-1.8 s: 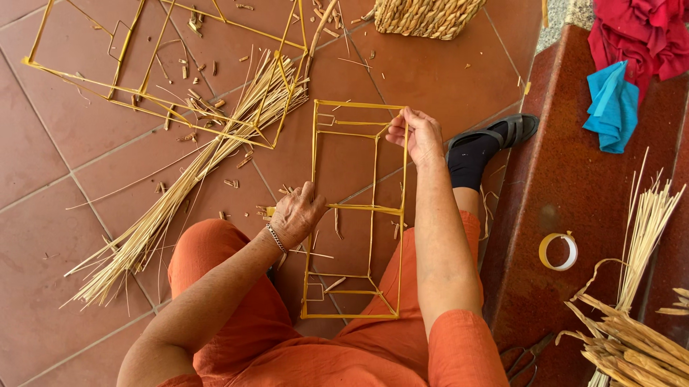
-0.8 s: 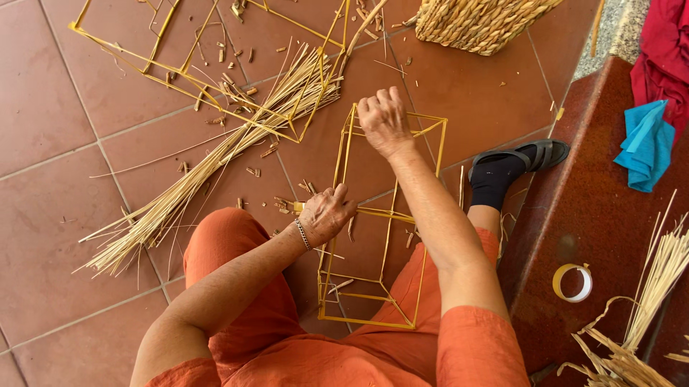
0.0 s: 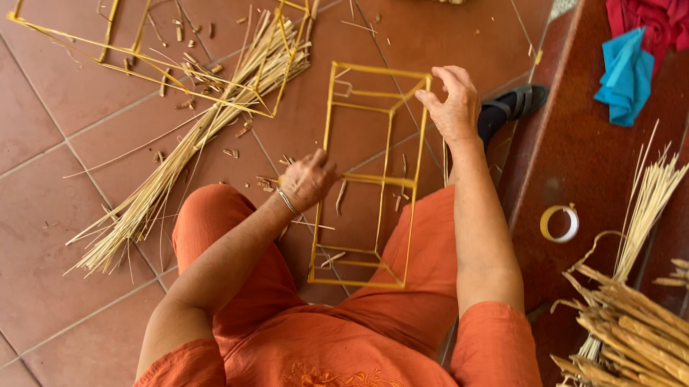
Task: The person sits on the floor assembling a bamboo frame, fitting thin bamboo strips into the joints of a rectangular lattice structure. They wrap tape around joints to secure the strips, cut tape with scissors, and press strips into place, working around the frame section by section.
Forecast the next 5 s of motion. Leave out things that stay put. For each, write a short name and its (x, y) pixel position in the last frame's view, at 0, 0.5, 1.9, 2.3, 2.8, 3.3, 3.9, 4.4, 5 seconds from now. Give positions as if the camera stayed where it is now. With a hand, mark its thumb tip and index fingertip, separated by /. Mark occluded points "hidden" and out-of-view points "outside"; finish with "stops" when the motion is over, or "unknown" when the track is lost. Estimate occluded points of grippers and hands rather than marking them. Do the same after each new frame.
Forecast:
rectangular yellow bamboo box frame: (369, 177) (366, 142) (375, 168) (375, 158) (372, 138) (372, 136) (366, 138) stops
yellow tape roll with orange-printed core: hidden hidden (326, 154) (326, 154) (326, 154) (326, 154) (326, 154) (321, 153) (312, 160)
black metal scissors: (522, 326) (522, 326) (522, 326) (522, 326) (522, 326) (522, 326) (514, 317) (510, 313) (441, 267)
left hand: (340, 176)/(329, 171) (339, 148)/(329, 146) (402, 147)/(403, 115) (354, 256)/(354, 237) (379, 243)/(378, 237) (382, 244)/(382, 227) (279, 128)/(283, 112) (310, 137)/(302, 109) (322, 144)/(317, 144)
right hand: (422, 94)/(435, 75) (469, 190)/(470, 184) (420, 226)/(433, 208) (422, 219)/(421, 215) (398, 231)/(393, 230) (401, 230)/(394, 236) (498, 307)/(519, 309) (500, 309)/(515, 314) (460, 274)/(426, 233)

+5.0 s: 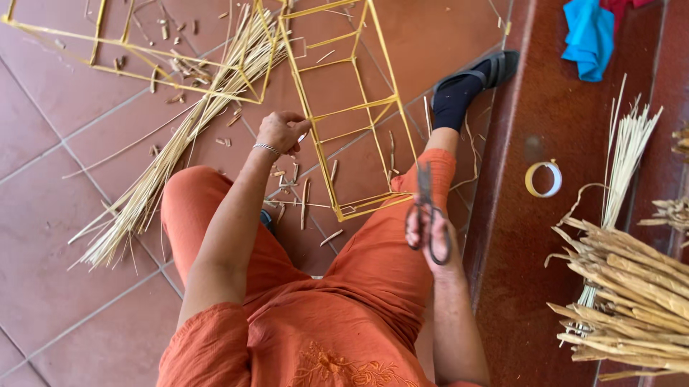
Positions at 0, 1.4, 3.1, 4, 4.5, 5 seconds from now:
rectangular yellow bamboo box frame: (347, 110) (347, 110) (353, 108) (332, 111) (328, 112) (351, 108)
yellow tape roll with orange-printed core: (298, 133) hidden hidden (299, 153) (289, 167) (301, 172)
black metal scissors: (426, 215) (370, 180) (511, 293) stops
left hand: (308, 125)/(304, 126) (310, 137)/(309, 135) (299, 119)/(296, 114) (295, 142)/(294, 141) (299, 148)/(296, 147) (303, 182)/(298, 178)
right hand: (447, 226)/(414, 197) (374, 181)/(366, 170) (390, 157)/(396, 154) (298, 119)/(304, 117) (293, 113)/(297, 111) (384, 64)/(380, 83)

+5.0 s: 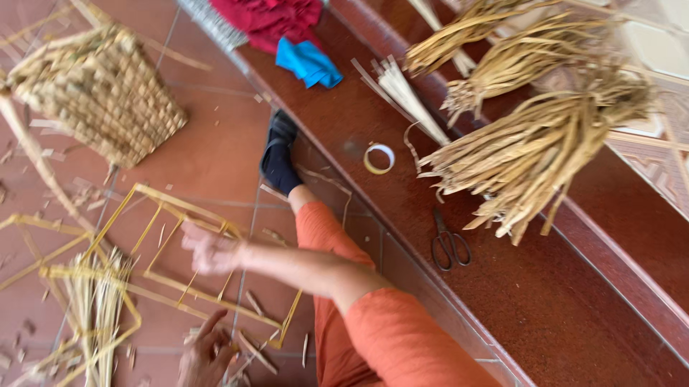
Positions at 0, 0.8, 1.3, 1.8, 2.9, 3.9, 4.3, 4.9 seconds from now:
yellow tape roll with orange-printed core: (212, 349) (235, 337) (265, 385) outside (242, 343) (273, 317) (287, 310) (339, 221)
left hand: (234, 339)/(228, 341) (238, 334)/(236, 334) (261, 360)/(268, 359) outside (279, 350)/(273, 346) (261, 344)/(265, 330) (291, 326)/(288, 311) (309, 320)/(308, 302)
right hand: (188, 216)/(198, 230) (236, 228)/(218, 205) (275, 358)/(256, 363) outside (286, 327)/(288, 326) (314, 319)/(317, 314) (325, 295)/(321, 289) (359, 223)/(357, 222)

